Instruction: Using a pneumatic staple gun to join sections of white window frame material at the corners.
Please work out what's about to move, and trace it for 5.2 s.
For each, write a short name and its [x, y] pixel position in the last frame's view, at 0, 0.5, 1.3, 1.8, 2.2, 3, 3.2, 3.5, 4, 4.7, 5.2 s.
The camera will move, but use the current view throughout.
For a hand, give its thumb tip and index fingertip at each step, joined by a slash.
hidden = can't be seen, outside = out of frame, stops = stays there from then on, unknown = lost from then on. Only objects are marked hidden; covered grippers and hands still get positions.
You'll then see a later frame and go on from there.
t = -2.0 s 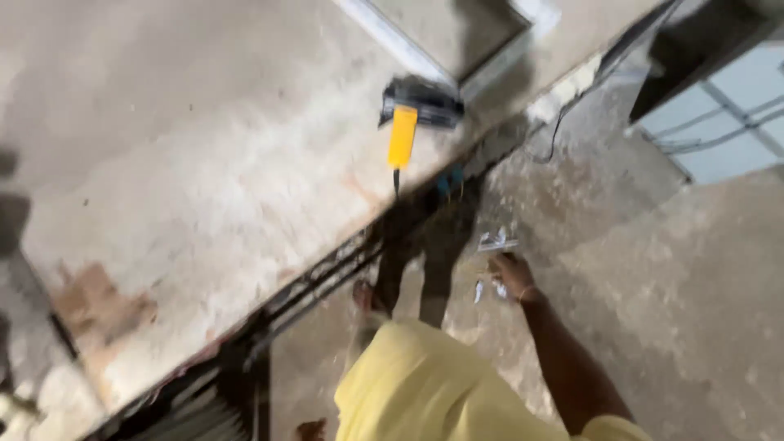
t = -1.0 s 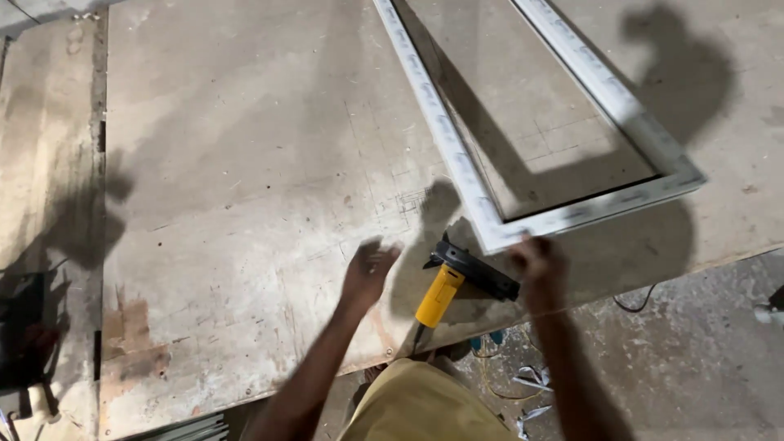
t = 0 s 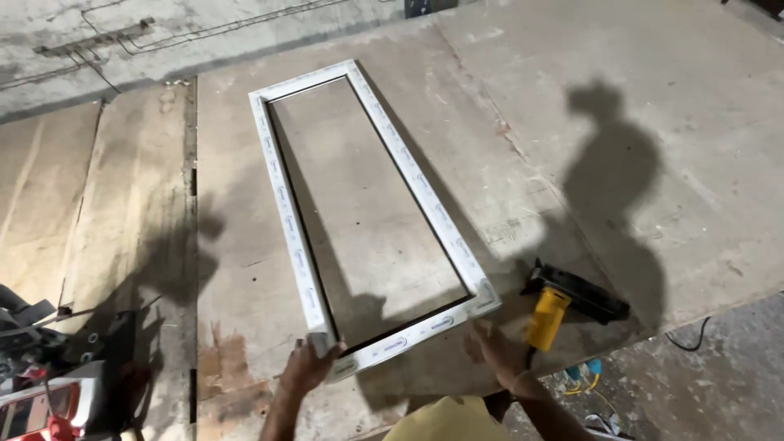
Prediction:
white rectangular window frame: [368, 208] [347, 185] [317, 158] stops
yellow and black corded power tool (staple gun): [561, 304] [546, 289] [506, 319] [428, 368] [421, 331] [433, 293] [431, 296] [427, 312] [428, 299] stops
left hand: [335, 347]/[313, 341] [343, 350]/[323, 342] [445, 349]/[450, 332] [376, 391]/[386, 384] [403, 358]/[402, 327] [436, 309]/[431, 279] [443, 314]/[434, 289] [434, 346]/[434, 313] [439, 309]/[436, 288] stops
right hand: [477, 324]/[473, 333] [555, 272]/[573, 260] [526, 303]/[524, 320] [439, 343]/[433, 354] [436, 339]/[430, 351] [460, 281]/[449, 297] [458, 278]/[450, 297] [455, 278]/[448, 297] [453, 285]/[444, 295] [455, 282]/[448, 301] [456, 283]/[450, 303]

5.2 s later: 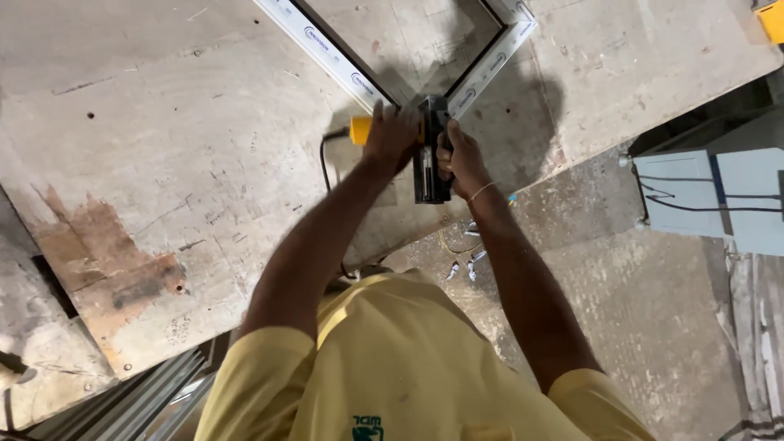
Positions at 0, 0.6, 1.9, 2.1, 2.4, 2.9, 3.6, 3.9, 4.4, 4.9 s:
white rectangular window frame: [398, 37] [398, 37] [222, 134] [253, 160] stops
yellow and black corded power tool (staple gun): [416, 137] [419, 142] [447, 191] [361, 197] [338, 192] [347, 186] [346, 186] [378, 201] [358, 190] [348, 184]
left hand: [418, 144]/[413, 118] [424, 154]/[418, 119] [248, 241]/[225, 239] [287, 224]/[257, 221] [289, 214]/[268, 213] [358, 184]/[322, 173] [352, 178]/[322, 172] [399, 210]/[371, 197] [368, 192]/[339, 179] [357, 187]/[323, 171]
right hand: [453, 120]/[441, 143] [455, 136]/[443, 155] [480, 174]/[484, 195] [387, 163]/[393, 184] [348, 167]/[361, 183] [351, 154]/[364, 168] [352, 157]/[366, 172] stops

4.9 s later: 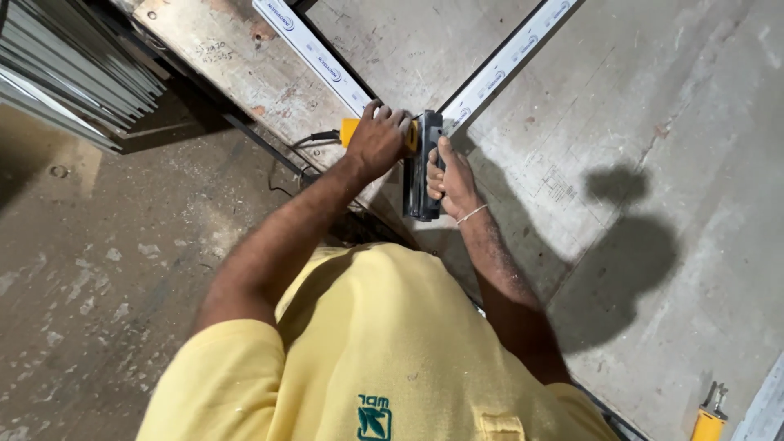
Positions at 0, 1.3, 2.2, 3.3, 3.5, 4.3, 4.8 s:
white rectangular window frame: [416, 39] outside outside outside outside outside outside
yellow and black corded power tool (staple gun): [409, 147] [445, 282] [441, 262] [442, 62] [444, 30] [446, 66] [440, 79]
left hand: [405, 160]/[407, 122] [390, 169]/[403, 141] outside outside outside outside [433, 115]/[437, 74]
right hand: [445, 138]/[433, 159] [474, 296]/[456, 312] [459, 272]/[443, 276] [492, 76]/[466, 84] [485, 24]/[463, 37] [491, 39]/[469, 56] [492, 27]/[469, 54]

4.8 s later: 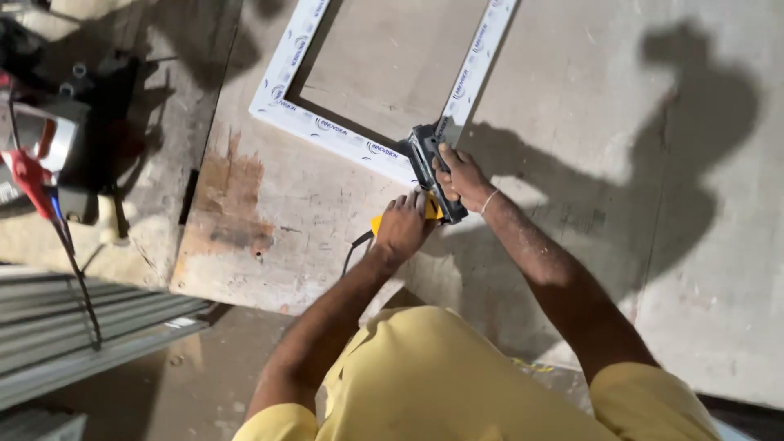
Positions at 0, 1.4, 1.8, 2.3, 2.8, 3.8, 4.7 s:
white rectangular window frame: [386, 67] [386, 67] [386, 67] [386, 67] [386, 67] [388, 122] [398, 145]
yellow and black corded power tool (staple gun): [425, 194] [419, 174] [420, 172] [425, 189] [423, 184] [498, 300] [470, 255]
left hand: [436, 220]/[422, 187] [422, 187]/[411, 157] [424, 183]/[412, 157] [436, 217]/[423, 185] [428, 197]/[420, 169] [394, 203]/[387, 170] [445, 277]/[435, 231]
right hand: [442, 140]/[437, 164] [444, 140]/[439, 163] [445, 139]/[440, 163] [445, 140]/[440, 162] [445, 140]/[441, 162] [533, 297]/[521, 312] [492, 243]/[490, 261]

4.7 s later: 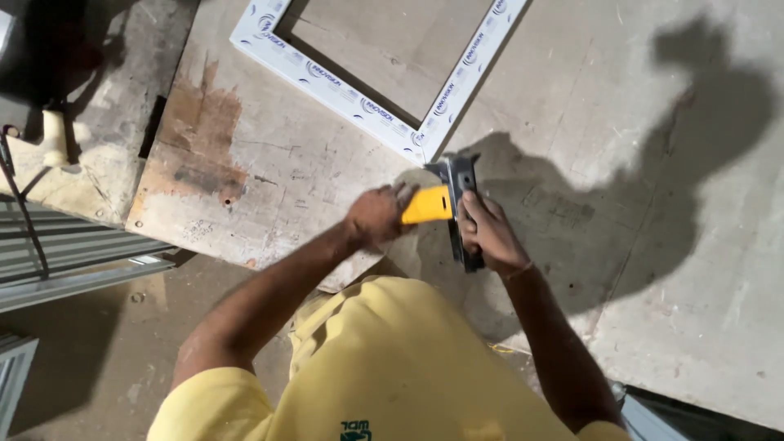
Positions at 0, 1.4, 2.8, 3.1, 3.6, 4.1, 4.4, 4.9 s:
white rectangular window frame: [382, 51] [382, 51] [394, 112] [463, 141] [500, 136] [495, 131] stops
yellow and black corded power tool (staple gun): [445, 206] [412, 143] [471, 303] [464, 306] [464, 318] [478, 189] [473, 186] [463, 185]
left hand: [416, 228]/[412, 180] [423, 160]/[406, 125] [363, 180]/[357, 132] [460, 249]/[455, 209] [429, 189]/[450, 158] [466, 157]/[450, 146] [457, 171]/[447, 130] [464, 199]/[466, 171]
right hand: [470, 193]/[465, 213] [441, 116]/[437, 140] [504, 308]/[493, 330] [491, 313]/[478, 330] [478, 324]/[471, 338] [514, 205]/[496, 207] [510, 193]/[490, 200] [505, 187]/[484, 199]

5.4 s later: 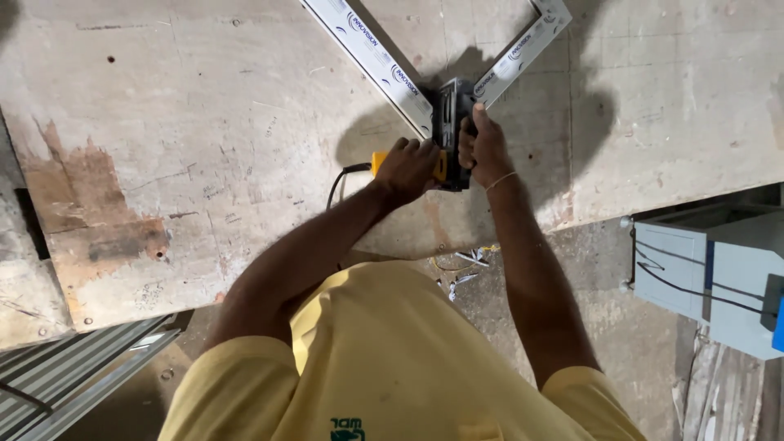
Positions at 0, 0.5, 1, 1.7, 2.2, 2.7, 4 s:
white rectangular window frame: [441, 43] [441, 43] [441, 43] [441, 43] [441, 43] [441, 43] [348, 6]
yellow and black corded power tool (staple gun): [439, 151] [434, 125] [436, 123] [436, 117] [434, 145] [437, 157] [508, 208]
left hand: [434, 180]/[435, 152] [436, 137]/[431, 106] [437, 133]/[431, 99] [438, 125]/[436, 93] [430, 166]/[432, 135] [428, 180]/[434, 148] [346, 150]/[334, 165]
right hand: [481, 101]/[467, 126] [478, 102]/[463, 128] [478, 105]/[464, 130] [477, 103]/[463, 129] [478, 102]/[462, 129] [479, 106]/[464, 131] [541, 203]/[531, 229]

